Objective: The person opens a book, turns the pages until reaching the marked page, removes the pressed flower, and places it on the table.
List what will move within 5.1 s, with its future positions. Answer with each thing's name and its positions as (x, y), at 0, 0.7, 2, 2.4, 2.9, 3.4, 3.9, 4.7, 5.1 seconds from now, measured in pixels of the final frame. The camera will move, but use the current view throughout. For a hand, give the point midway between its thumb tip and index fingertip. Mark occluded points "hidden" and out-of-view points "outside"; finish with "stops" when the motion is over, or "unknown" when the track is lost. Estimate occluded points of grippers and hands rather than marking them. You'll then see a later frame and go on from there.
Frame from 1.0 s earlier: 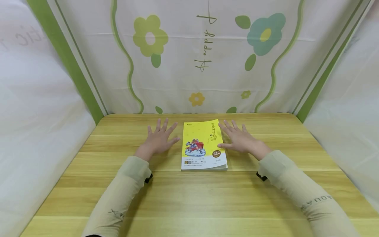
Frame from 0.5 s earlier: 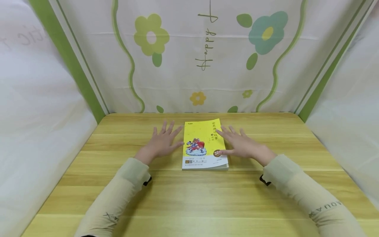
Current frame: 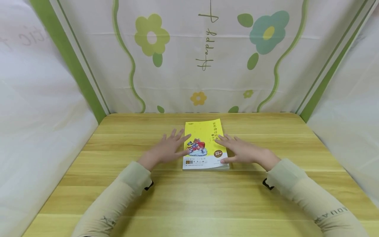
left hand: (190, 144) (198, 159) (203, 165) (204, 165) (207, 163) (207, 161) (206, 159) (197, 134) (195, 136)
right hand: (218, 152) (220, 163) (217, 157) (217, 156) (215, 152) (218, 150) (225, 148) (217, 163) (217, 163)

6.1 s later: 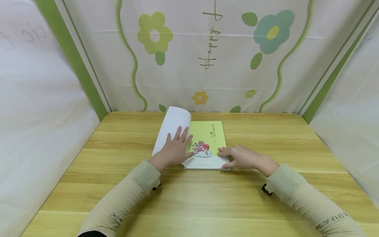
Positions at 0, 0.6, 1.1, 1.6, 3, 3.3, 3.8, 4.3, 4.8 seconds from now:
right hand: (220, 163) (221, 164) (223, 161) (222, 156) (215, 135) (208, 138) (202, 145) (196, 149) (189, 155)

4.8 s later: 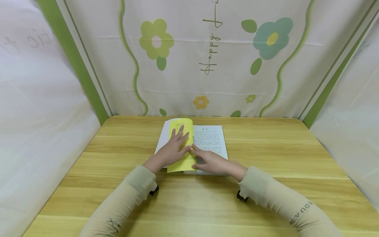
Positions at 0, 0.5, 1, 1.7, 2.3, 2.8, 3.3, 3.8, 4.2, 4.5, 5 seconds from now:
right hand: (189, 159) (194, 159) (211, 169) (217, 170) (220, 169) (224, 168) (224, 165) (224, 155) (222, 149) (221, 145) (212, 145)

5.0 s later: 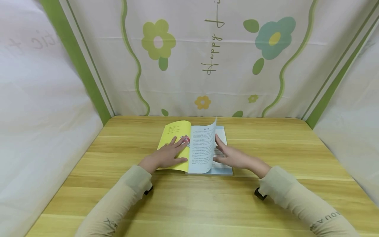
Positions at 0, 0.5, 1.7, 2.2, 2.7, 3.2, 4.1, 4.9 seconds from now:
right hand: (214, 146) (203, 152) (194, 160) (190, 163) (201, 165) (216, 170) (221, 169) (224, 158)

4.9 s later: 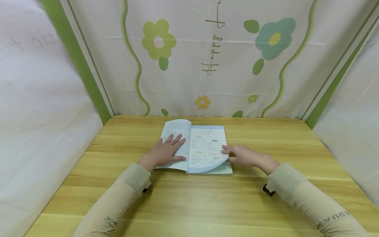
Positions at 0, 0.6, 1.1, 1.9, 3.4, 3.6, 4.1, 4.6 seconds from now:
right hand: (224, 158) (221, 141) (208, 147) (191, 155) (190, 161) (194, 164) (214, 170) (219, 170)

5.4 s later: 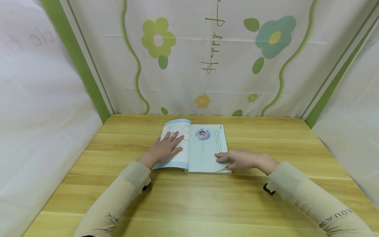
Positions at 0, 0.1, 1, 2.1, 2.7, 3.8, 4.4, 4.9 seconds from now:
right hand: (223, 165) (222, 163) (216, 150) (202, 146) (198, 151) (192, 158) (212, 168) (214, 167)

